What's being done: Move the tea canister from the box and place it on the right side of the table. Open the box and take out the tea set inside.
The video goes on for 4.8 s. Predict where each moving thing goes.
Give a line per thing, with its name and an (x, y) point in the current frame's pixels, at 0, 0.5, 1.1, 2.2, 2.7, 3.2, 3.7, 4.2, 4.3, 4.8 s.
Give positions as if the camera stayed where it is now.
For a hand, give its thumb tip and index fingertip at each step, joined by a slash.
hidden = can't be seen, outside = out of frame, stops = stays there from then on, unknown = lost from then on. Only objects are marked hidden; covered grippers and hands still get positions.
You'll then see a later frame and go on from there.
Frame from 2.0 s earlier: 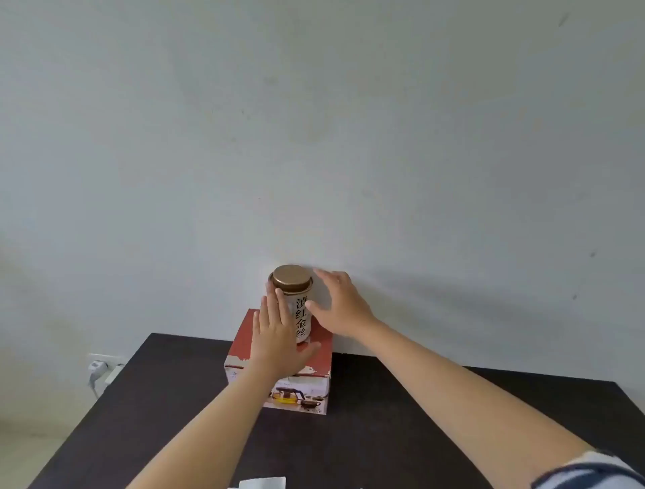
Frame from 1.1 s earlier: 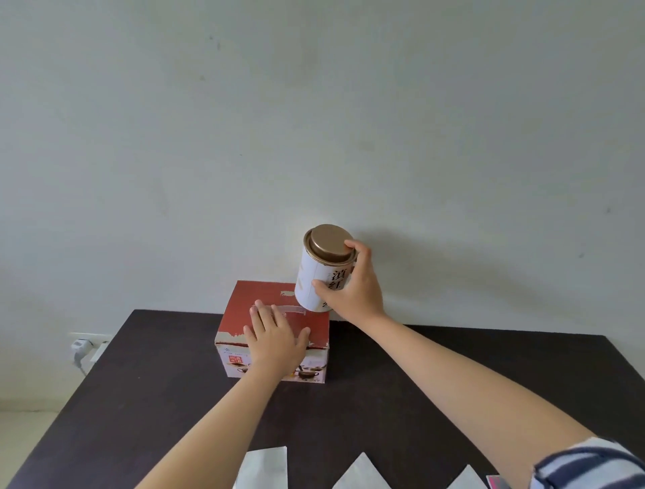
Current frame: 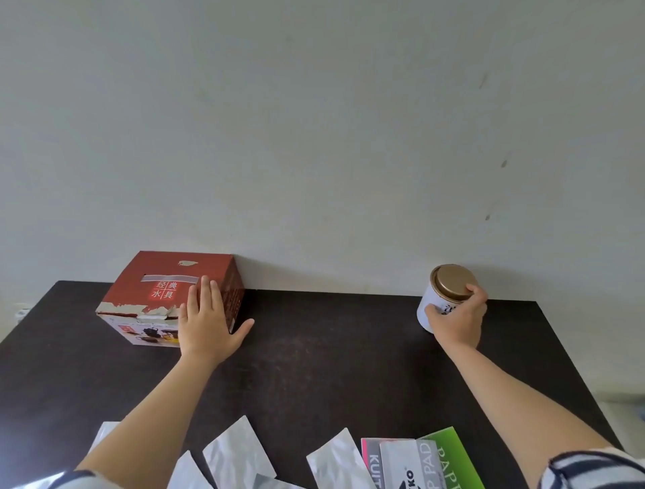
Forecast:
white tea canister with gold lid: (444, 297) (469, 295) (468, 295) (455, 302) stops
red cardboard tea set box: (171, 299) (171, 299) (171, 299) (171, 300) (169, 302) (167, 304) (135, 350) (116, 363) (126, 354) (156, 337)
left hand: (253, 317)/(211, 282) (253, 320)/(211, 283) (255, 317)/(213, 282) (148, 310)/(141, 279) (156, 332)/(130, 281) (138, 323)/(96, 277) (100, 378)/(49, 320) (73, 331)/(23, 282) (86, 316)/(49, 270) (118, 321)/(122, 295)
right hand: (430, 308)/(466, 287) (454, 306)/(492, 284) (441, 313)/(491, 283) (163, 339)/(170, 310) (165, 335)/(180, 302) (176, 319)/(203, 295) (148, 378)/(180, 330) (141, 329)/(177, 279) (144, 320)/(182, 274) (156, 337)/(175, 303)

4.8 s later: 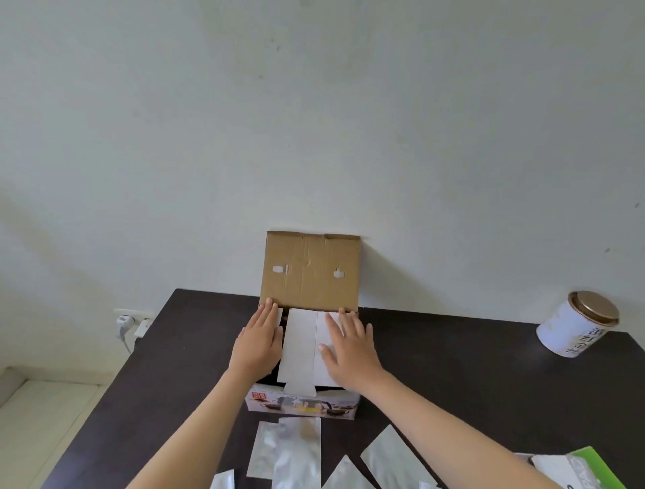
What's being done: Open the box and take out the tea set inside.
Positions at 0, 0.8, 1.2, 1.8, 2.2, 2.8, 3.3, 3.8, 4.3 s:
stack of round wooden coasters: hidden hidden (337, 339) (337, 339) (337, 339) (334, 337) (333, 339) (332, 339) (439, 334)
left hand: (278, 325)/(273, 301) (261, 326)/(263, 304) (267, 322)/(265, 302) (281, 323)/(268, 305) (284, 323)/(272, 304) (279, 327)/(272, 304) (260, 322)/(255, 308) (292, 328)/(253, 313) (289, 328)/(252, 313)
right hand: (321, 340)/(327, 311) (296, 375)/(277, 341) (343, 326)/(334, 309) (376, 369)/(386, 343) (322, 358)/(348, 311) (316, 354)/(338, 311) (316, 354)/(338, 313) (313, 357)/(338, 313) (417, 341)/(445, 327)

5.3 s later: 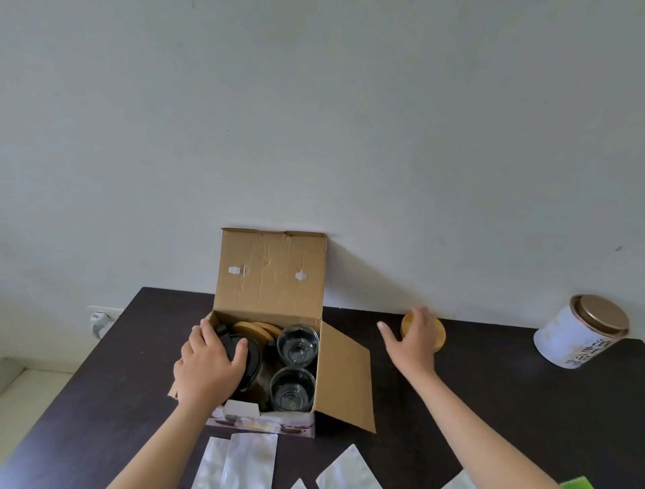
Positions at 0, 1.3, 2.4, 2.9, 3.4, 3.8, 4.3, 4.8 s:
glass cup with black handle: (298, 345) (475, 343) (516, 328) (520, 333) stops
glass cup with black handle: (292, 389) (292, 389) (292, 389) (292, 389) (284, 384) (279, 378) (391, 354) (482, 390)
left hand: (243, 337)/(204, 317) (242, 338)/(202, 319) (241, 339)/(203, 319) (241, 338)/(204, 318) (242, 338)/(203, 319) (243, 338)/(204, 319) (242, 338)/(203, 319) (244, 339)/(220, 324)
right hand: (379, 324)/(410, 307) (456, 351)/(484, 340) (506, 338)/(517, 312) (422, 344)/(424, 311) (265, 400)/(296, 383) (262, 391)/(285, 368) (373, 363)/(404, 327) (467, 390)/(493, 373)

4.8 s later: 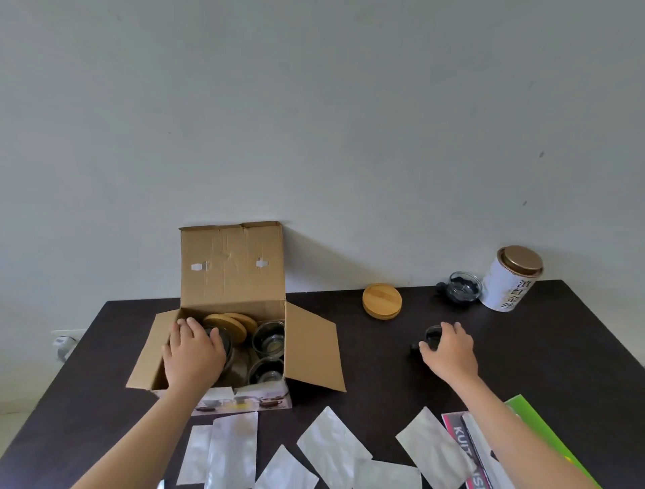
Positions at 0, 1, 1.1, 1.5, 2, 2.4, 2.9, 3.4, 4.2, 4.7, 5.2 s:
glass cup with black handle: (433, 340) (472, 312) (473, 311) (480, 314) stops
glass cup with black handle: (270, 339) (270, 339) (270, 339) (270, 339) (263, 342) (260, 340) (260, 339) (255, 327) (438, 347) (482, 344) (491, 346)
left hand: (214, 328)/(190, 319) (231, 330)/(200, 314) stops
right hand: (422, 342)/(442, 325) (461, 308)/(477, 295) (462, 309)/(478, 295) (348, 323)/(350, 305) (260, 322)/(257, 320) (246, 331)/(262, 326) (254, 348)/(264, 317) (248, 344)/(257, 308) (425, 357)/(442, 335) (469, 353)/(493, 334) (446, 344)/(467, 318)

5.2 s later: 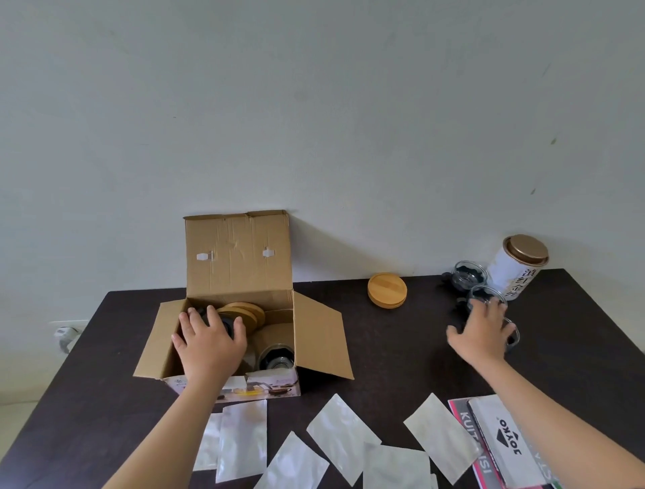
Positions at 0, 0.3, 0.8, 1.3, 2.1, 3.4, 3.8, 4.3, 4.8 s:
glass cup with black handle: (276, 358) (276, 358) (265, 359) (260, 352) (371, 313) (527, 312) (527, 311) (532, 317) (532, 317)
left hand: (237, 320)/(208, 307) (237, 319)/(208, 307) (237, 320)/(208, 307) (236, 320)/(208, 307) (315, 344)/(299, 310) (309, 348)/(296, 324) (310, 347)/(297, 324) (318, 347)/(302, 316) (217, 338)/(198, 313)
right hand: (451, 332)/(472, 306) (326, 316)/(328, 295) (270, 361)/(274, 352) (256, 363)/(263, 335) (356, 326)/(373, 285) (519, 318)/(544, 299) (518, 318)/(544, 296) (448, 320)/(457, 303) (257, 314)/(258, 307)

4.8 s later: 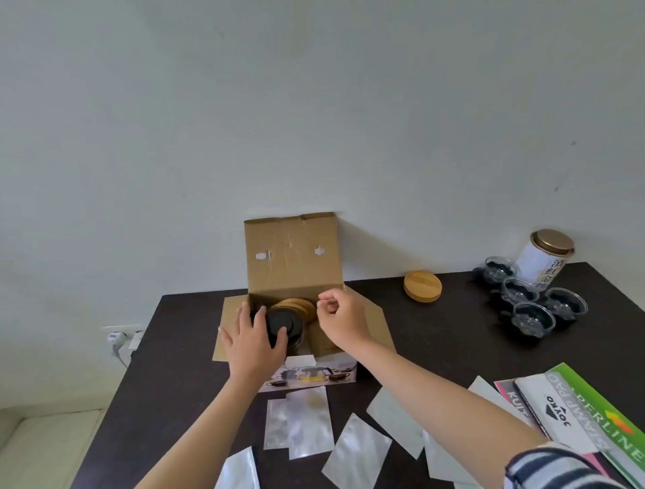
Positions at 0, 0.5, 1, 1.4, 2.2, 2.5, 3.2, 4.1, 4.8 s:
stack of round wooden coasters: (296, 309) (291, 304) (282, 304) (281, 304) (279, 300) (319, 272) (426, 321) (421, 318) (421, 318)
left hand: (283, 325)/(262, 305) (280, 325)/(257, 310) (279, 327)/(257, 313) (281, 327)/(258, 311) (279, 326)/(257, 310) (278, 326)/(256, 311) (280, 328)/(257, 313) (300, 344)/(249, 306) (295, 356)/(236, 298)
right hand: (319, 302)/(319, 296) (286, 300)/(315, 315) (276, 299)/(300, 313) (278, 298)/(304, 305) (274, 296)/(291, 311) (320, 263)/(336, 273) (407, 336)/(451, 326) (290, 306)/(294, 280) (273, 345)/(275, 303)

